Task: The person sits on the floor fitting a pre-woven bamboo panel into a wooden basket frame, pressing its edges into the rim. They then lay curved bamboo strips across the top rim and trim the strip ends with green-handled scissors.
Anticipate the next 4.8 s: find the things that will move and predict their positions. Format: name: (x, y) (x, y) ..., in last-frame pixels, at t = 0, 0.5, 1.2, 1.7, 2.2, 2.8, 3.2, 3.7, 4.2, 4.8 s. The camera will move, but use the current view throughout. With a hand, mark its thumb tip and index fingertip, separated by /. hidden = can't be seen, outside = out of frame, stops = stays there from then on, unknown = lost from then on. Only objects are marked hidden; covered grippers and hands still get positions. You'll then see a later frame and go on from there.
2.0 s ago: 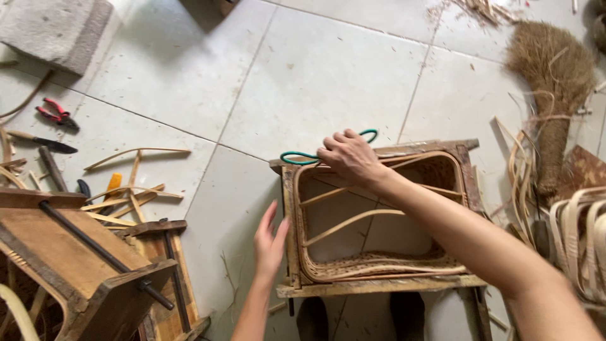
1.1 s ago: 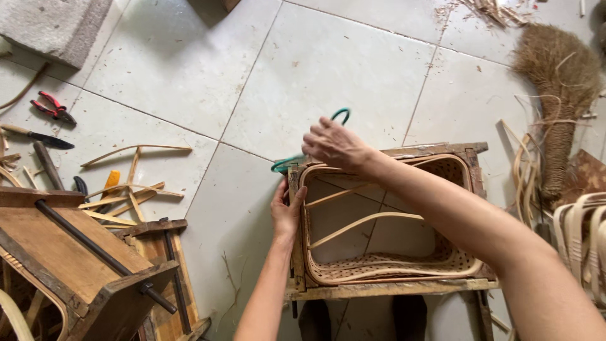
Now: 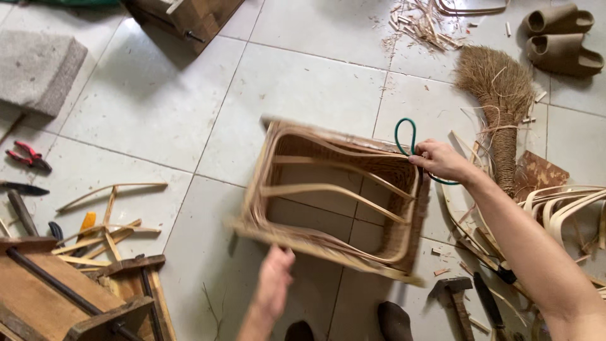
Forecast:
green-handled scissors: (417, 156) (375, 294) (392, 163) (386, 160) (390, 158) (369, 156) (363, 154) (481, 204) (485, 294) (451, 317)
wooden frame with woven bamboo basket: (336, 201) (312, 202) (348, 251) (348, 251) (348, 251) (347, 252) (347, 251) (352, 252) (353, 254) (352, 233)
left hand: (282, 257)/(280, 245) (279, 172)/(260, 140) (342, 191)/(351, 171) (342, 191)/(352, 170) (342, 191)/(353, 171) (331, 206)/(336, 184) (327, 210)/(331, 189) (264, 293)/(226, 285) (299, 300)/(264, 291) (283, 254)/(256, 237)
right hand: (411, 163)/(414, 160) (384, 298)/(384, 292) (391, 162)/(394, 164) (380, 161)/(393, 164) (384, 163)/(394, 161) (367, 156)/(367, 154) (357, 165)/(362, 160) (475, 215)/(473, 221) (480, 277)/(473, 280) (455, 313)/(456, 307)

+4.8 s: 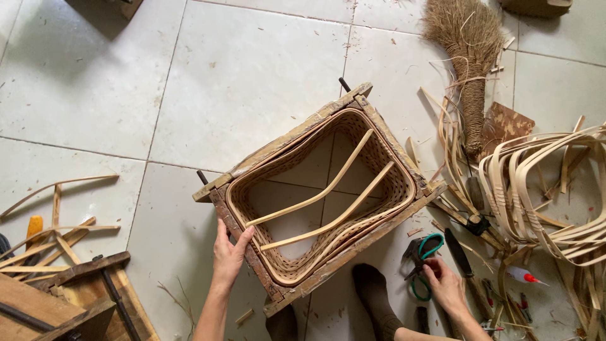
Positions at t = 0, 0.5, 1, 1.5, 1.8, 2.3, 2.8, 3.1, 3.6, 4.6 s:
green-handled scissors: (419, 265) (423, 269) (423, 269) (423, 269) (428, 257) (438, 263) (431, 221) (381, 164) (375, 158) (361, 160)
wooden frame with woven bamboo basket: (320, 199) (316, 200) (290, 232) (304, 232) (306, 231) (310, 227) (310, 227) (309, 230) (311, 227) (308, 232)
left hand: (252, 229)/(223, 215) (257, 236)/(212, 215) (221, 251)/(192, 220) (278, 222)/(280, 199) (291, 190)/(299, 177) (304, 172)/(305, 169) (300, 181)/(303, 182) (299, 200)/(308, 187) (306, 201)/(311, 190) (308, 207)/(310, 191)
right hand: (424, 261)/(425, 256) (420, 190)/(422, 179) (433, 250)/(426, 248) (417, 288)/(417, 248) (418, 275)/(426, 246) (426, 266)/(441, 244) (418, 221)/(425, 207) (374, 177)/(377, 151) (373, 169)/(371, 143) (354, 173)/(353, 152)

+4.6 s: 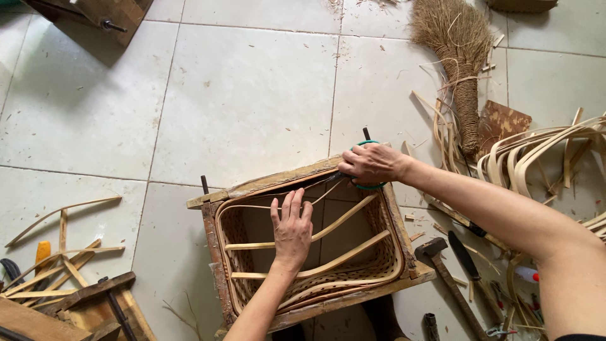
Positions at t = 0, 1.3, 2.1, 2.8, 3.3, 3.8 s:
green-handled scissors: (354, 170) (346, 173) (342, 176) (332, 178) (329, 177) (323, 177)
right hand: (351, 182)/(348, 161) (336, 180)/(338, 167) (337, 184)/(336, 167) (331, 192)/(327, 168) (330, 180)/(325, 161) (325, 188)/(319, 165)

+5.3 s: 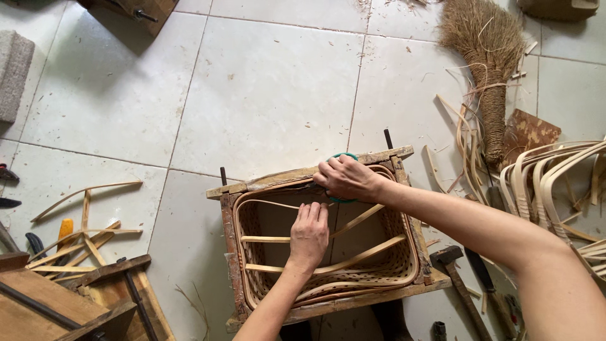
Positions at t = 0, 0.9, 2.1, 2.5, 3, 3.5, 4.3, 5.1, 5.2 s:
green-handled scissors: (331, 182) (324, 189) (314, 186) (308, 187) (309, 191) (312, 187) (308, 185) (304, 182) (332, 145)
right hand: (326, 185)/(326, 172) (317, 184)/(320, 173) (304, 179)/(308, 175) (295, 181)/(299, 177) (294, 185)/(301, 180) (302, 194)/(304, 173) (295, 182)/(296, 176) (294, 174)/(300, 164) (321, 140)/(326, 137)

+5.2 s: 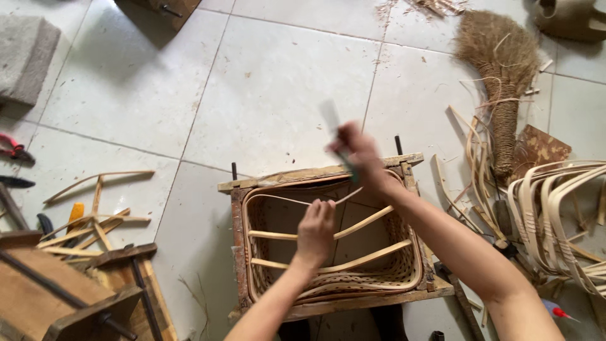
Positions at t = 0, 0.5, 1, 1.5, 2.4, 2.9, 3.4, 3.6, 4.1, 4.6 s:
green-handled scissors: (343, 150) (445, 198) (464, 269) (424, 308) (414, 191) (413, 180) (388, 199) (392, 213) (411, 226) (380, 185)
wooden frame with woven bamboo basket: (331, 238) (328, 241) (329, 241) (331, 236) (319, 145) (320, 184) (308, 231) (311, 236) (317, 243) (319, 244)
left hand: (326, 211)/(329, 202) (326, 199)/(324, 189) (302, 270)/(303, 252) (278, 189)/(260, 179) (259, 166)/(281, 138) (283, 230)/(292, 222) (316, 248)/(309, 235) (304, 193)/(303, 185) (316, 210)/(319, 199) (317, 216)/(320, 198)
right hand: (332, 145)/(337, 142) (442, 191)/(441, 197) (453, 257)/(458, 258) (406, 298)/(415, 290) (407, 180)/(416, 176) (397, 172)/(417, 172) (380, 201)/(396, 188) (385, 214)/(403, 201) (399, 224)/(413, 215) (374, 195)/(385, 172)

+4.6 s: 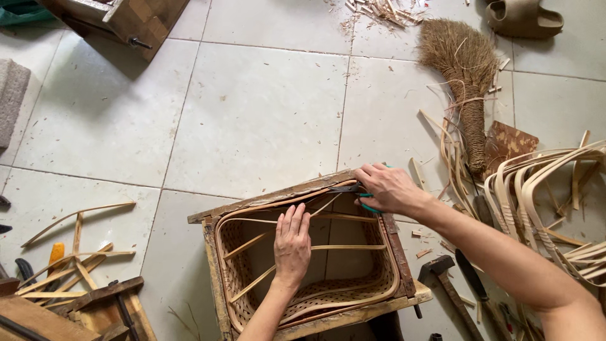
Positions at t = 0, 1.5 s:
green-handled scissors: (362, 191) (349, 187)
right hand: (358, 202)/(365, 178) (348, 195)/(345, 177)

